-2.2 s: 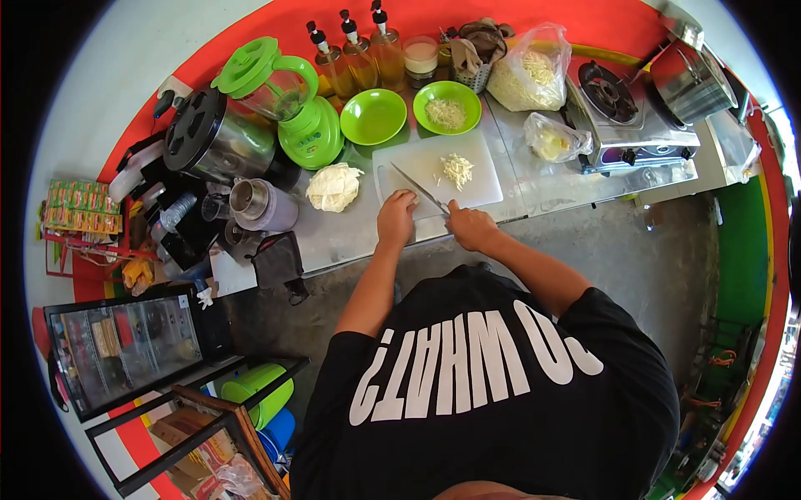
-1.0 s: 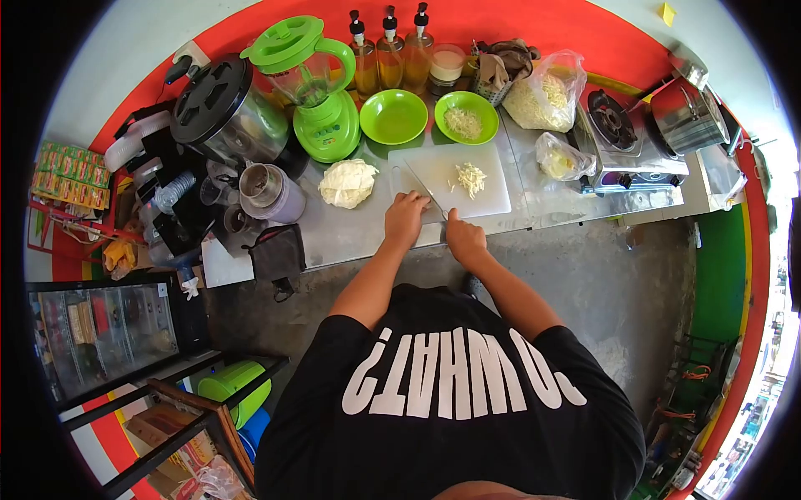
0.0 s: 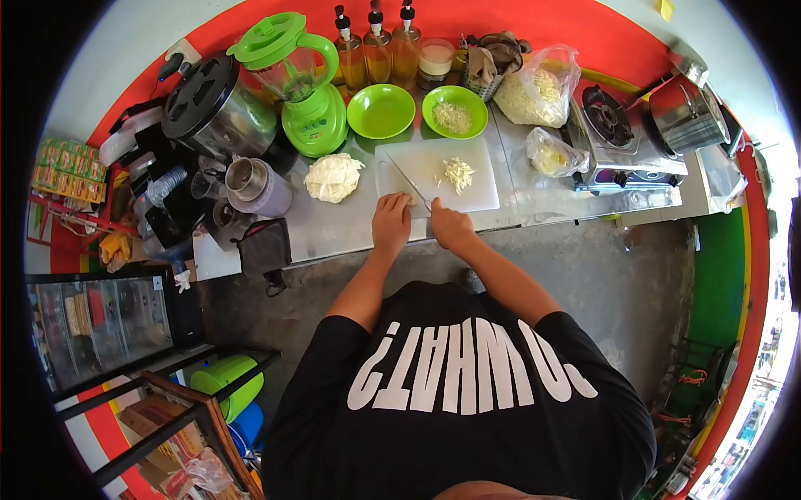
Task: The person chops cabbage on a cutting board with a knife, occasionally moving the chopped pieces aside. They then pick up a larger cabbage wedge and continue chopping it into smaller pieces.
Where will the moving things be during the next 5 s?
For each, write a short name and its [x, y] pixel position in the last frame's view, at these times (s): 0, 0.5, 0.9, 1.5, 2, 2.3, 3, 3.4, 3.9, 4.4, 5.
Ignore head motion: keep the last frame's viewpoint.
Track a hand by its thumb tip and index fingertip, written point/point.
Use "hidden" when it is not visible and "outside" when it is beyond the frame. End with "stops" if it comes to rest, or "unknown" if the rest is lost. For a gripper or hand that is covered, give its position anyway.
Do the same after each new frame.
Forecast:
kitchen knife: [414, 187] [412, 182] [409, 184] [412, 190] [408, 188] [410, 189] [407, 184] [410, 191] [445, 182] [437, 192] [435, 191]
small cabbage wedge: [409, 201] [412, 198] [413, 198] [411, 202] [411, 199] [411, 199] [410, 199] [411, 199] [417, 200] [423, 201] [426, 198]
left hand: [407, 207]/[410, 197] [406, 206]/[411, 200] [407, 206]/[413, 198] [408, 205]/[411, 197] [407, 205]/[409, 202] [408, 204]/[408, 202] [408, 207]/[409, 203] [409, 206]/[409, 203] [420, 208]/[415, 200] [422, 210]/[425, 198] [425, 208]/[428, 197]
right hand: [442, 228]/[443, 212] [441, 223]/[441, 206] [436, 218]/[436, 206] [438, 233]/[440, 218] [431, 226]/[434, 213] [435, 229]/[437, 217] [432, 220]/[433, 210] [431, 229]/[434, 218] [466, 221]/[469, 209] [455, 226]/[461, 217] [459, 231]/[462, 212]

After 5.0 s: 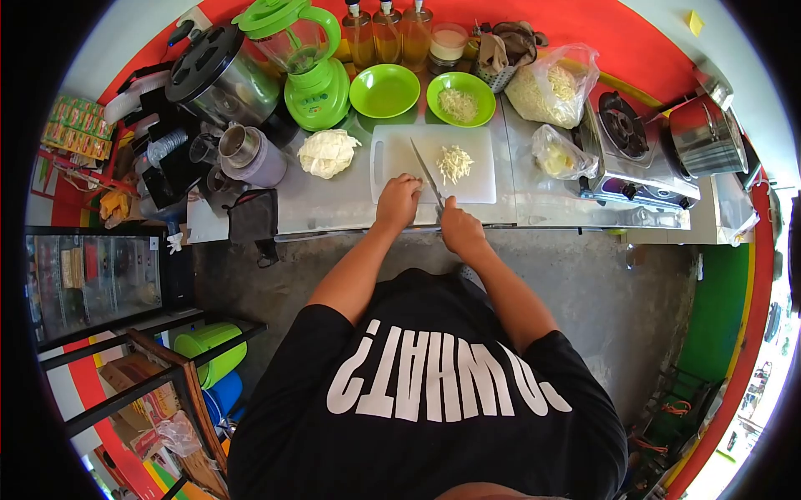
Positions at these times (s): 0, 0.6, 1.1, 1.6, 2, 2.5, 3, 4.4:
kitchen knife: [429, 177] [426, 177] [424, 178] [421, 169] stops
right hand: [449, 222]/[456, 202] [442, 231]/[447, 211] [439, 222]/[445, 203] [436, 216]/[439, 197] [435, 215]/[441, 196] [434, 218]/[440, 197] [435, 208]/[439, 195] [434, 215]/[439, 200]

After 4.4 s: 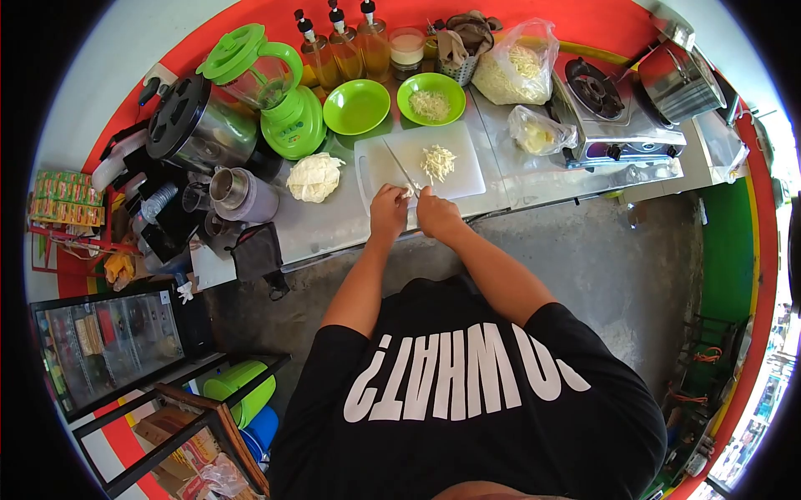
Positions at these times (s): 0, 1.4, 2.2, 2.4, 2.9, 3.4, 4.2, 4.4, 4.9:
small cabbage wedge: [407, 194] [396, 191] [388, 190] stops
left hand: [408, 199]/[406, 191] [385, 211]/[406, 194] [395, 203]/[400, 189] stops
right hand: [428, 217]/[430, 201] [428, 212]/[441, 207] [436, 227]/[438, 218] [435, 220]/[436, 209] [428, 221]/[433, 211] [427, 218]/[431, 212] [424, 217]/[428, 206] [423, 210]/[426, 200] [420, 208]/[422, 201]

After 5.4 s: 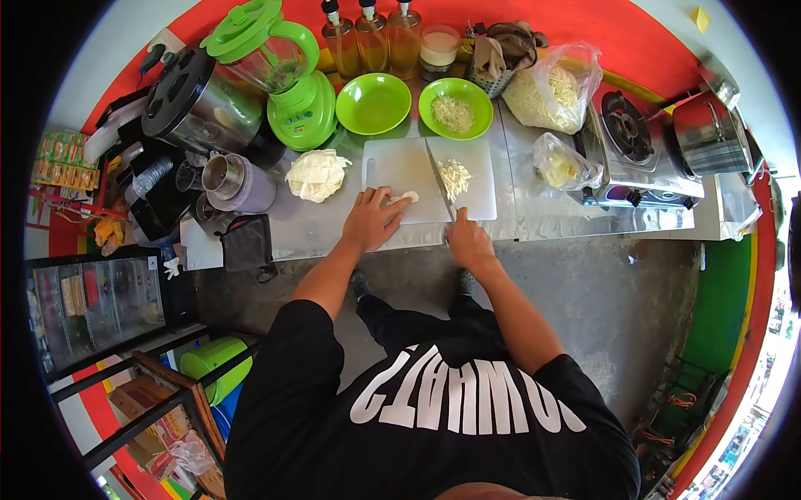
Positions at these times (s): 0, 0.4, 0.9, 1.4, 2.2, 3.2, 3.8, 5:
kitchen knife: [441, 182] [421, 192] [419, 188] [416, 186] stops
right hand: [451, 228]/[462, 221] [441, 240]/[447, 231] [436, 235]/[443, 222] [435, 234]/[442, 221] [433, 236]/[439, 222] [430, 238]/[435, 219] [432, 232]/[438, 219] [436, 236]/[440, 222]

